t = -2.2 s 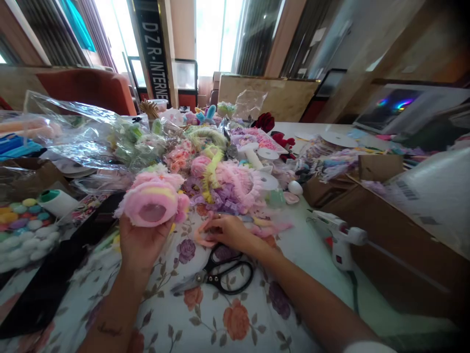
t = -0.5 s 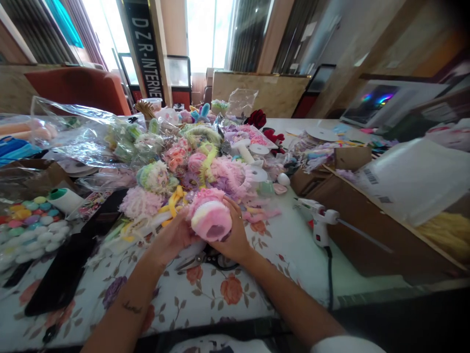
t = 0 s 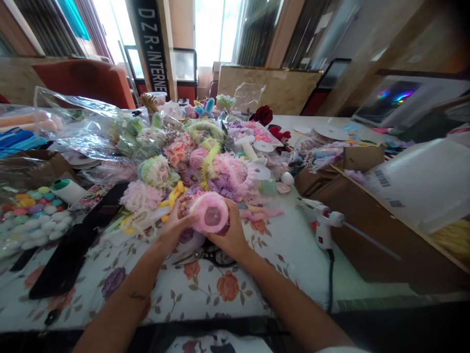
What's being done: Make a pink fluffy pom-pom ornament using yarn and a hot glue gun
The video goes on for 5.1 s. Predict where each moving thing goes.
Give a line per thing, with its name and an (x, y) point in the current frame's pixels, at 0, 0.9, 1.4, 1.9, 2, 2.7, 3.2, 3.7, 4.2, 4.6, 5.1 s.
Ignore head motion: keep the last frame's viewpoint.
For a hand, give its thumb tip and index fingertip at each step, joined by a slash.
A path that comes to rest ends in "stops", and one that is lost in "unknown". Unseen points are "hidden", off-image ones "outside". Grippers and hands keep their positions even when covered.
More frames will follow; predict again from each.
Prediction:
pink fluffy yarn ornament: (209, 213) (204, 215) (184, 201) (187, 204) (188, 206) (167, 194) (186, 208) (188, 208) (198, 213) (198, 214) (179, 197)
white hot glue gun: (323, 218) (323, 218) (323, 218) (324, 217) (323, 216) (267, 211) (236, 213) (234, 229) (241, 227) (238, 227) (221, 226)
left hand: (199, 213)/(192, 195) (201, 212)/(196, 193) (171, 198)/(175, 191) (186, 204)/(184, 192) (186, 204)/(184, 191) (156, 190)/(157, 187) (184, 208)/(183, 195) (186, 208)/(184, 194) (190, 210)/(196, 195) (191, 208)/(196, 196) (174, 196)/(172, 182)
right hand: (203, 230)/(219, 200) (212, 221)/(211, 203) (297, 230)/(288, 239) (314, 228)/(322, 230) (313, 227)/(323, 232) (254, 225)/(250, 223) (225, 234)/(218, 228) (219, 245)/(215, 248) (225, 241)/(218, 235) (221, 241)/(214, 233) (210, 240)/(205, 239)

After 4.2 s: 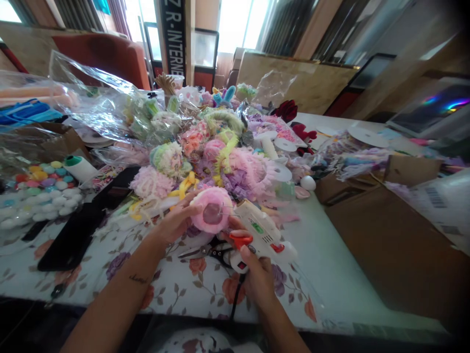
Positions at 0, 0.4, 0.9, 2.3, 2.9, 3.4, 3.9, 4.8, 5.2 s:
pink fluffy yarn ornament: (211, 209) (210, 209) (192, 188) (200, 194) stops
white hot glue gun: (259, 230) (257, 231) (237, 227) (240, 227) (237, 226) (242, 225) stops
left hand: (204, 205)/(210, 189) (205, 202)/(209, 189) (188, 188)/(185, 172) (198, 199)/(194, 181) stops
right hand: (238, 243)/(230, 235) (236, 243)/(226, 232) (224, 241)/(216, 237) (226, 238)/(218, 254) (225, 239)/(219, 255) stops

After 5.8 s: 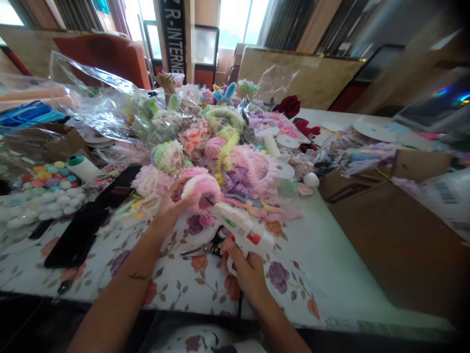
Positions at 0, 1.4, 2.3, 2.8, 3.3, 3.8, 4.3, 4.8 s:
pink fluffy yarn ornament: (200, 191) (197, 193) (196, 193) (197, 193) (198, 192) (197, 192) (196, 192) (189, 187)
white hot glue gun: (239, 226) (234, 227) (237, 225) (238, 224) (244, 223) (239, 226) (242, 225) (315, 239)
right hand: (226, 236)/(223, 254) (222, 238)/(222, 258) (224, 236)/(223, 254) (225, 235)/(224, 252) (228, 234)/(226, 250) (226, 236)/(223, 252) (227, 235)/(225, 252) (284, 243)/(272, 245)

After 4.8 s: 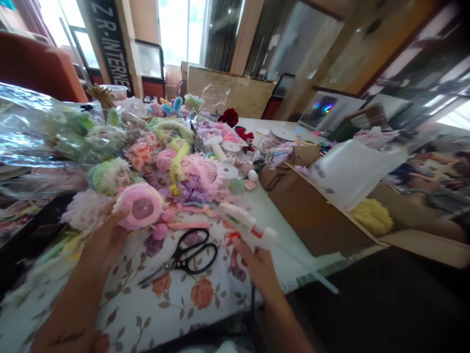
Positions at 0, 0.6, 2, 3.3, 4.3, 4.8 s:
pink fluffy yarn ornament: (137, 206) (125, 201) (125, 201) (142, 211) (154, 223) (154, 224)
white hot glue gun: (245, 226) (283, 208) (281, 211) stops
long pink fuzzy yarn strip: (188, 225) (188, 225) (223, 223) (248, 223) stops
right hand: (233, 236)/(227, 240) (276, 217)/(277, 222) (200, 209)/(211, 211) (191, 225)/(190, 229) (175, 231)/(167, 237) (173, 229)/(166, 234)

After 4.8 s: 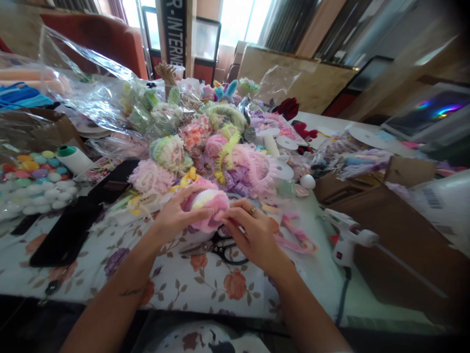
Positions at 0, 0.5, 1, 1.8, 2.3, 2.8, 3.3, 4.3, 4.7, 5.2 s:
pink fluffy yarn ornament: (206, 206) (206, 207) (206, 207) (215, 196) stops
short pink fuzzy yarn piece: (220, 216) (218, 215) (218, 214) (231, 217) (227, 221) (230, 220) (227, 219) (235, 220) (242, 223) (235, 215)
left hand: (211, 211)/(210, 190) (212, 211)/(209, 191) (213, 210)/(210, 191) (214, 212)/(211, 186) (213, 218)/(210, 187) (220, 221)/(208, 188) (219, 218)/(208, 188) (219, 220)/(208, 189) stops
right hand: (226, 217)/(219, 220) (223, 216)/(219, 220) (222, 214)/(219, 218) (231, 216)/(231, 217) (227, 228)/(222, 225) (230, 219)/(229, 215) (229, 223)/(221, 221) (238, 219)/(225, 219) (232, 213)/(238, 216) (226, 214)/(243, 211)

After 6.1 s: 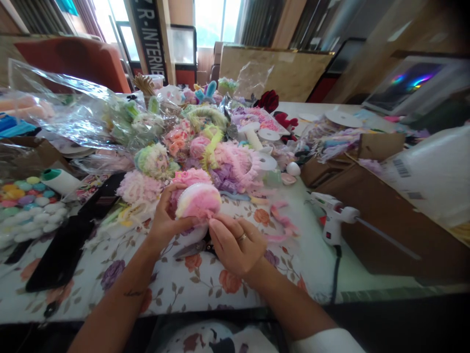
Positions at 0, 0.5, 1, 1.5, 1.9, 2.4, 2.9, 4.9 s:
pink fluffy yarn ornament: (196, 198) (197, 198) (196, 198) (196, 197) (196, 197) (197, 200) (199, 204) (212, 205)
right hand: (211, 224)/(208, 222) (210, 222)/(212, 217) (213, 221)/(210, 216) (211, 226)/(207, 220) (210, 225)/(204, 218) (213, 212)/(220, 198) (209, 210)/(222, 192) (218, 203)/(220, 192)

